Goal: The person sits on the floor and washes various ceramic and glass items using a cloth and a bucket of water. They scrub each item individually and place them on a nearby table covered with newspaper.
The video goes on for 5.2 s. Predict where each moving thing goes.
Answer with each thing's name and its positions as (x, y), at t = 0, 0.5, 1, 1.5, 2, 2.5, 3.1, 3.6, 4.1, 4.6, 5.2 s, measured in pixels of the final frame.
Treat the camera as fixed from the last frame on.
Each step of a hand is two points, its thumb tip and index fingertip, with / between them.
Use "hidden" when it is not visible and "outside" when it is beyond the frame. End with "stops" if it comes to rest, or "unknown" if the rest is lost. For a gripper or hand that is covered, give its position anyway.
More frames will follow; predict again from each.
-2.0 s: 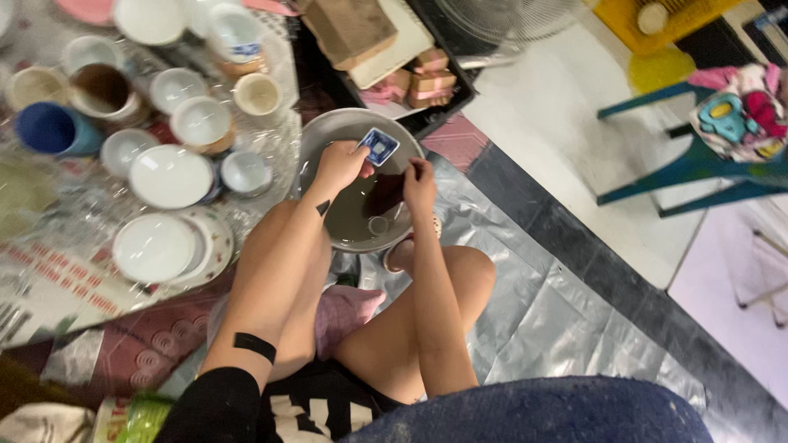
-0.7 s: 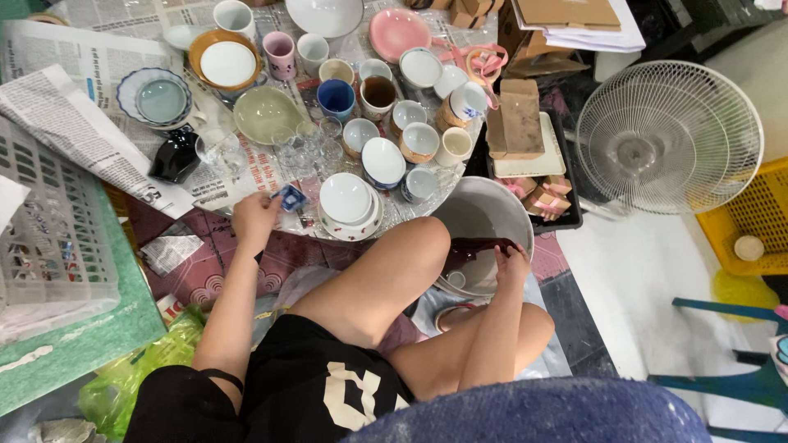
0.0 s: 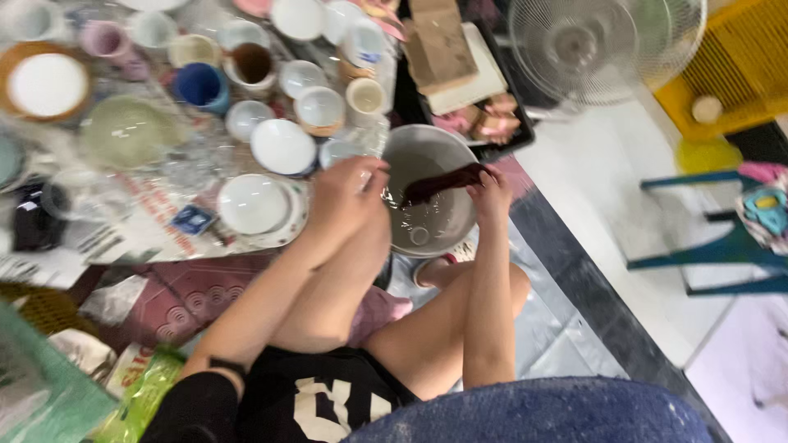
dark red cloth: (443, 185) (475, 179) (482, 178) (481, 178) (482, 179) (488, 187) (486, 187) (475, 187) (474, 183) (475, 184) (480, 180)
small white ceramic cup: (419, 235) (433, 240) (424, 238) (424, 239) (434, 221) (449, 194) (416, 226) (409, 228) stops
left hand: (379, 179)/(377, 171) (428, 232)/(427, 225) (419, 238)/(415, 230) (421, 234)/(422, 226) (433, 218)/(425, 212) (444, 201)/(438, 181) (414, 222)/(411, 215) (406, 226)/(402, 221) (404, 224)/(397, 220) (407, 227)/(394, 226) (406, 225)/(394, 219)
right hand: (484, 173)/(485, 166) (499, 181)/(503, 175) (503, 181)/(506, 176) (500, 179)/(503, 174) (504, 178)/(507, 173) (506, 186)/(509, 182) (503, 186)/(507, 181) (490, 186)/(494, 181) (490, 183)/(493, 179) (489, 184)/(492, 179) (502, 179)/(505, 174)

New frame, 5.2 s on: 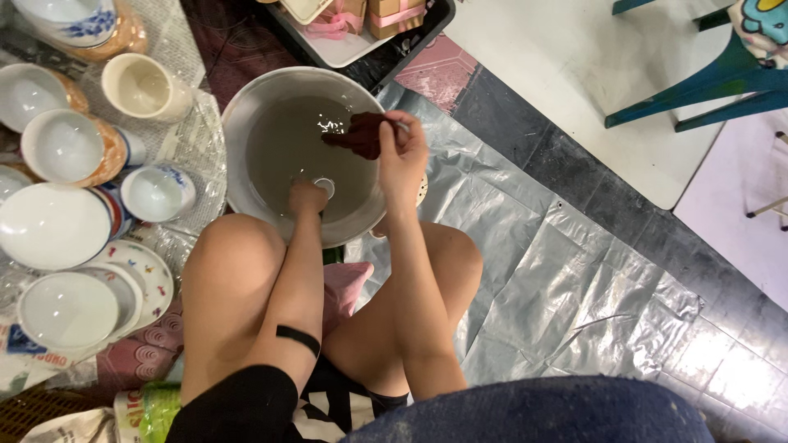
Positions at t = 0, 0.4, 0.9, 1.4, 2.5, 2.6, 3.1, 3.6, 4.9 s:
dark red cloth: (358, 135) (351, 145) (319, 125) (319, 137) (327, 127) stops
small white ceramic cup: (323, 188) (298, 217) stops
left hand: (321, 186)/(307, 181) (338, 156)/(319, 103) (307, 135)/(312, 105) (321, 122)/(323, 117) (336, 139)/(312, 131) (336, 138)/(312, 132) (338, 139)/(315, 133) (338, 141)/(315, 126) (334, 145)/(321, 130)
right hand: (386, 125)/(389, 116) (382, 136)/(385, 126) (330, 159)/(341, 108) (307, 169)/(334, 108) (316, 159)/(323, 141) (317, 158)/(325, 141) (312, 161)/(321, 145) (308, 153)/(316, 143) (295, 146)/(306, 129)

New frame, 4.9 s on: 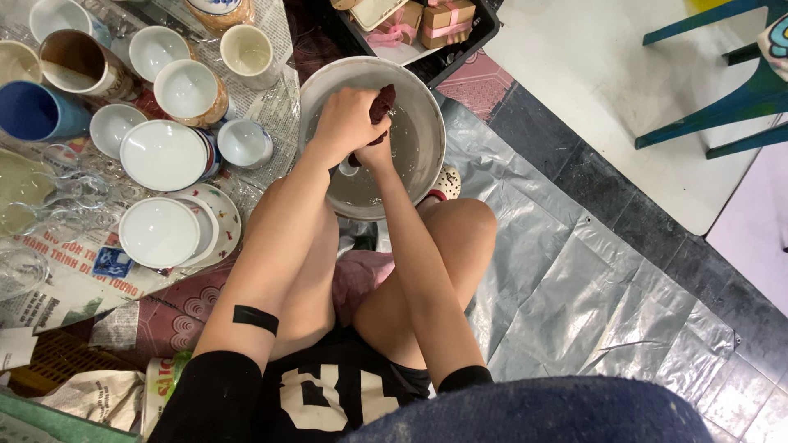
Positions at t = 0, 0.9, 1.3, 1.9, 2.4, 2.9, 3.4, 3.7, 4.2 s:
dark red cloth: (382, 108) (368, 91) (360, 83) (395, 110) (359, 116) (357, 105) (351, 96) (367, 93) (375, 173)
left hand: (388, 119)/(377, 106) (374, 94)/(354, 80) (361, 65)/(339, 39) (367, 77)/(361, 56) (335, 85)/(365, 92) (324, 86)/(353, 91) (311, 73)/(345, 78) (344, 65)/(345, 65) (363, 112)/(360, 101)
right hand: (348, 126)/(358, 113) (336, 124)/(348, 100) (381, 112)/(374, 103) (384, 98)/(385, 91) (341, 119)/(347, 118) (342, 113)/(353, 101) (329, 108)/(334, 107) (349, 96)/(356, 85) (381, 185)/(384, 167)

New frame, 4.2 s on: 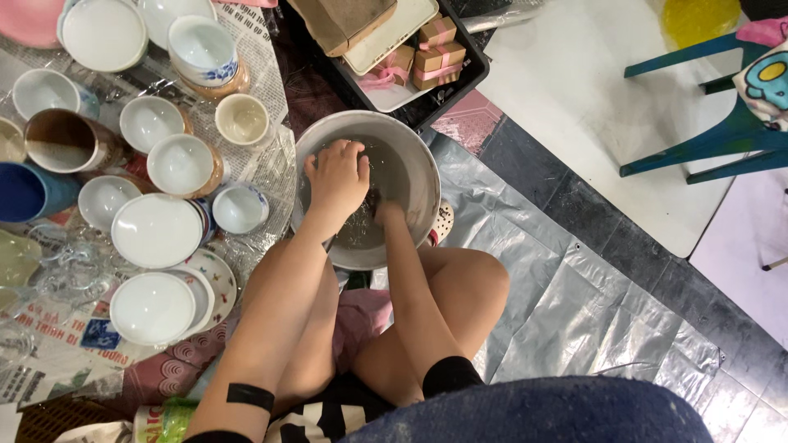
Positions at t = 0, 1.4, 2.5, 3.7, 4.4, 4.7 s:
dark red cloth: (371, 203) (399, 152) (409, 164) (422, 163) (425, 164) (421, 158)
left hand: (363, 161)/(359, 149) (375, 161)/(367, 144) (383, 143)/(369, 146) (367, 210)/(356, 202) (349, 208)/(335, 204) (349, 201)/(333, 198)
right hand: (377, 215)/(379, 197) (430, 153)/(442, 126) (422, 138)/(425, 137) (422, 155)/(428, 152) stops

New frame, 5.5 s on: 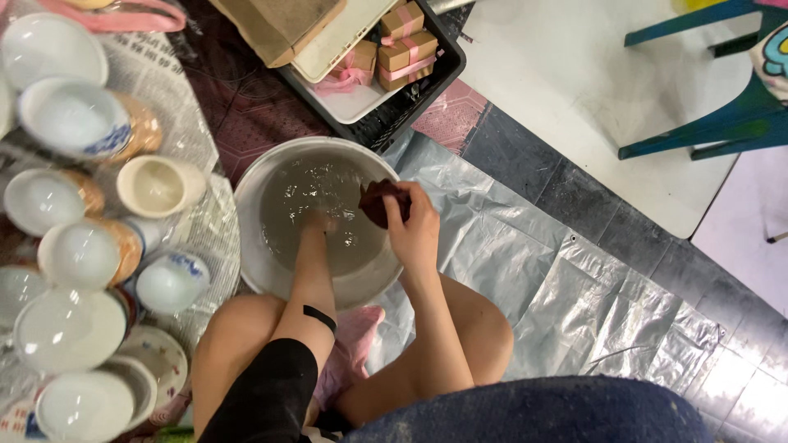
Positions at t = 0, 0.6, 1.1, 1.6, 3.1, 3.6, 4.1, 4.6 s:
dark red cloth: (383, 202) (393, 207) (367, 202) (361, 225) (396, 200) (388, 200) (363, 219) (360, 199)
small white ceramic cup: hidden (332, 191) (344, 188) (339, 184) (335, 181) (355, 192) (243, 191) outside
left hand: (341, 216)/(321, 214) (342, 215)/(318, 187) (363, 212)/(343, 171) (354, 178)/(332, 172) (355, 198)/(320, 161) (366, 207)/(345, 176) (272, 210)/(227, 148) outside
right hand: (389, 195)/(398, 186) (411, 193)/(420, 185) (390, 187)/(382, 175) (362, 215)/(377, 160) (405, 173)/(409, 165) (392, 176)/(398, 167) (369, 206)/(378, 189) (364, 181)/(363, 167)

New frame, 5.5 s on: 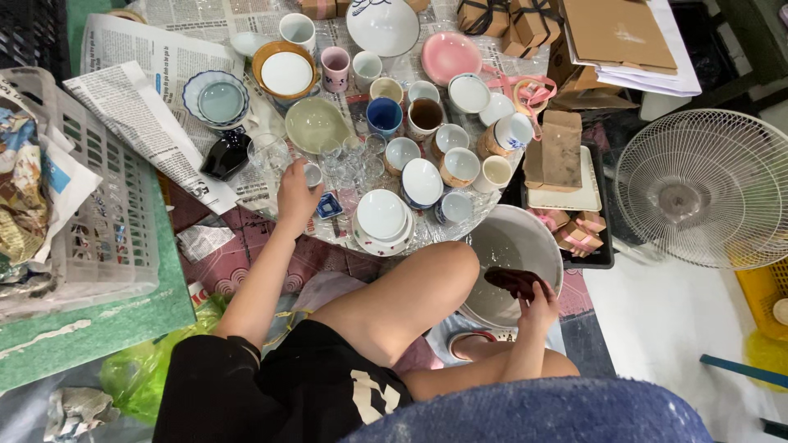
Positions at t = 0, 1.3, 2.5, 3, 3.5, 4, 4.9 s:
dark red cloth: (515, 282) (515, 285) (512, 285) (516, 288) (534, 306) (551, 296) (548, 289)
small clear glass: hidden hidden (328, 182) (410, 174) (512, 276) hidden hidden
left hand: (322, 185)/(305, 160) (349, 186)/(343, 160) (338, 181)/(326, 169) (415, 184)/(404, 147) (499, 288)/(512, 275) (481, 285)/(485, 278) (464, 294)/(469, 278)
right hand: (537, 279)/(544, 276) (535, 280)/(541, 276) (539, 283)/(544, 280) (543, 289)/(549, 288) (550, 306)/(554, 306) (560, 294)/(567, 293) (551, 287)/(557, 286)

